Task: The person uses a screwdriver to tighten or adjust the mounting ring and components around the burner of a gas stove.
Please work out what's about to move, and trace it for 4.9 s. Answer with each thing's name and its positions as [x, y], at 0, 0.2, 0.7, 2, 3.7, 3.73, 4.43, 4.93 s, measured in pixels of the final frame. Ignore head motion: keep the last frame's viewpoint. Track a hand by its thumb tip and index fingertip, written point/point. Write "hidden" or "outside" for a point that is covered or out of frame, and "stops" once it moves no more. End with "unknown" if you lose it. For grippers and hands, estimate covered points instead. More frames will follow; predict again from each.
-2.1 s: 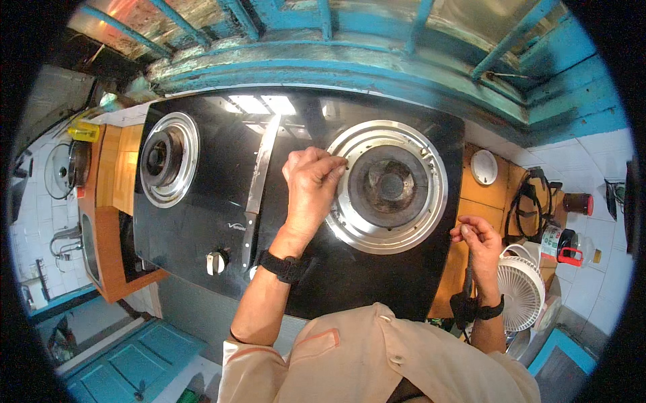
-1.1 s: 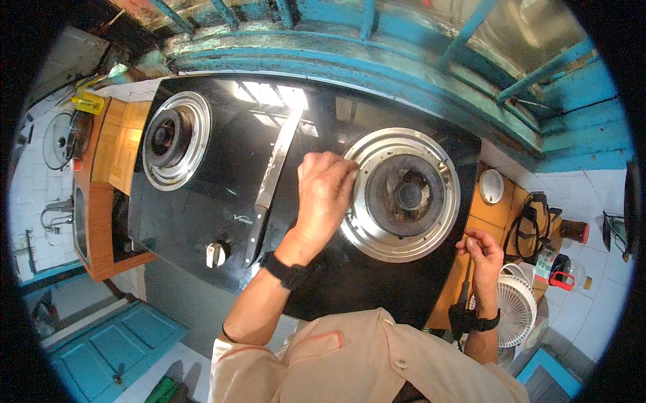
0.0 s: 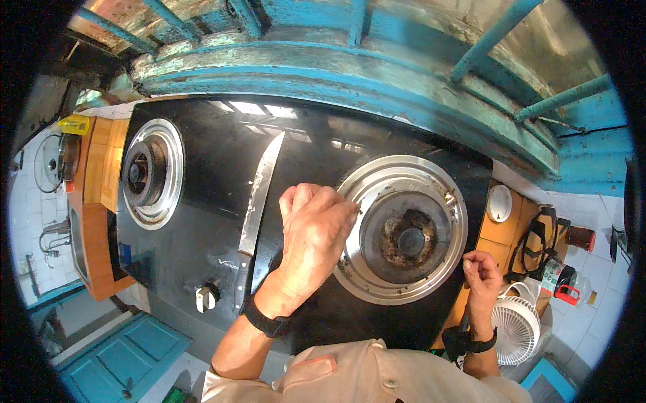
black and green screwdriver: hidden hidden hidden [463, 291] [390, 210] [390, 210] [385, 224] [384, 228]
left hand: [356, 229]/[363, 218] [356, 234]/[367, 218] [361, 237]/[373, 215] [337, 209]/[350, 199] [372, 218]/[370, 206] stops
right hand: [473, 272]/[474, 267] [472, 272]/[472, 268] [472, 268]/[472, 263] [454, 322]/[466, 307] [413, 212]/[408, 201] [413, 212]/[409, 201] [410, 221]/[399, 202] [409, 231]/[396, 201]

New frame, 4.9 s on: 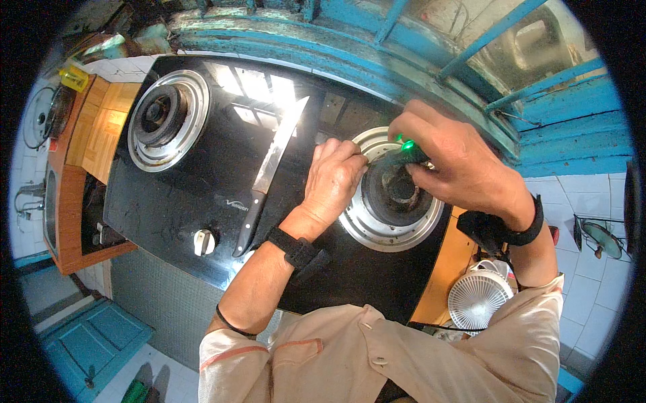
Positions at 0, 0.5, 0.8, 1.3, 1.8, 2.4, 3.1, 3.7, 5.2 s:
black and green screwdriver: [404, 153] [417, 145] [403, 152] [410, 147] [414, 160] [409, 152] [410, 152] [412, 144] [416, 139]
right hand: [414, 169]/[409, 142] [416, 162]/[407, 129] [405, 178]/[408, 146] [419, 172]/[424, 144] [424, 182]/[429, 158] [413, 173]/[413, 142] [412, 173]/[411, 139] [411, 164]/[411, 128] [411, 160]/[413, 128]

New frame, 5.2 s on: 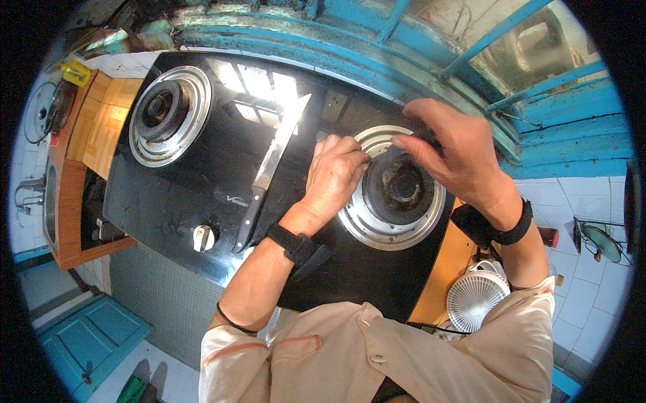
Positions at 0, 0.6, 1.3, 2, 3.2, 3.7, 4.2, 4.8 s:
black and green screwdriver: [418, 137] [407, 145] [410, 144] [408, 150] [409, 143] [406, 144] [407, 148] [400, 149]
left hand: [370, 179]/[373, 169] [372, 178]/[374, 169] [370, 178]/[372, 169] [371, 178]/[374, 168] [369, 182]/[374, 165] [307, 208]/[304, 175] [286, 277]/[288, 261] [288, 272]/[288, 257]
right hand: [413, 158]/[415, 126] [419, 164]/[417, 133] [420, 166]/[419, 138] [418, 171]/[424, 139] [419, 157]/[414, 125] [413, 156]/[412, 122] [416, 165]/[412, 129] [416, 151]/[416, 122]

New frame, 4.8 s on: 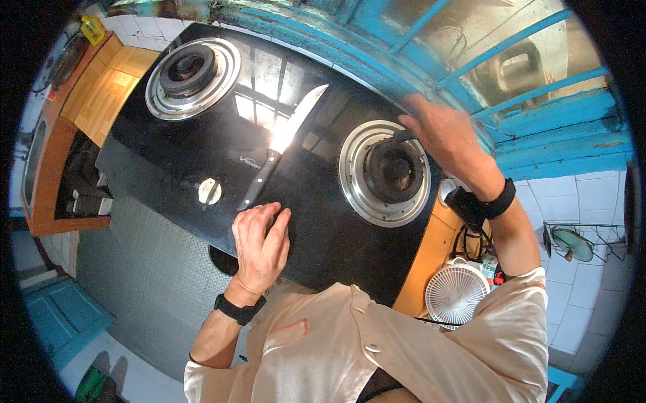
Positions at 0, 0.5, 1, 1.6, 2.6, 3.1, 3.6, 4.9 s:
right hand: [415, 140]/[417, 117] [413, 136]/[420, 114] [419, 137]/[435, 126] [426, 139]/[429, 124] [426, 133]/[428, 117] [421, 127]/[433, 122] [428, 138]/[443, 131] [426, 141]/[435, 132]

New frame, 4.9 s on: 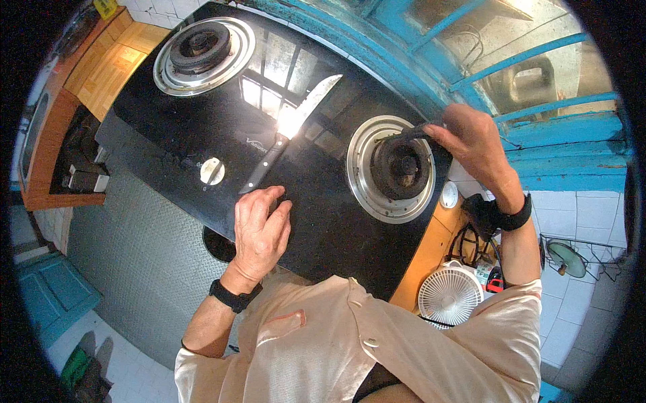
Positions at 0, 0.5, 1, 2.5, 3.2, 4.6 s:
right hand: [439, 139]/[449, 132] [438, 130]/[448, 134] [434, 134]/[446, 129] [426, 143]/[431, 117] [428, 142]/[426, 117] [434, 149]/[444, 131]

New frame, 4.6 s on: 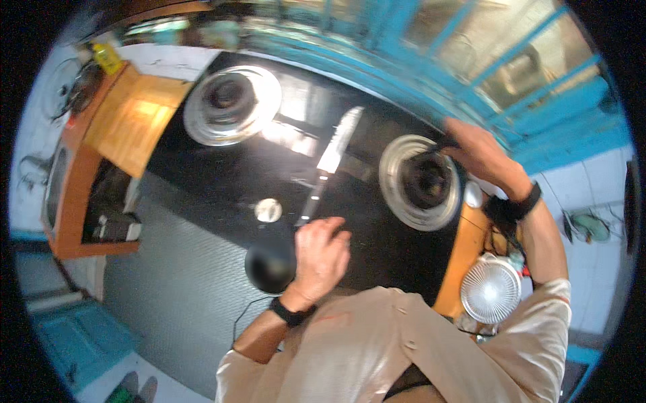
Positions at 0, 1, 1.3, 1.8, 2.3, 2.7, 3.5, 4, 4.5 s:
left hand: [348, 257]/[353, 244] [354, 255]/[356, 243] [347, 254]/[351, 243] [342, 249]/[346, 239] [341, 247]/[345, 237] stops
right hand: [451, 162]/[458, 144] [449, 156]/[465, 156] [440, 136]/[450, 143] [438, 151]/[444, 140] [445, 152]/[444, 136] [438, 135]/[454, 136] [432, 142]/[443, 147] [436, 151]/[449, 140] [432, 151]/[453, 152]

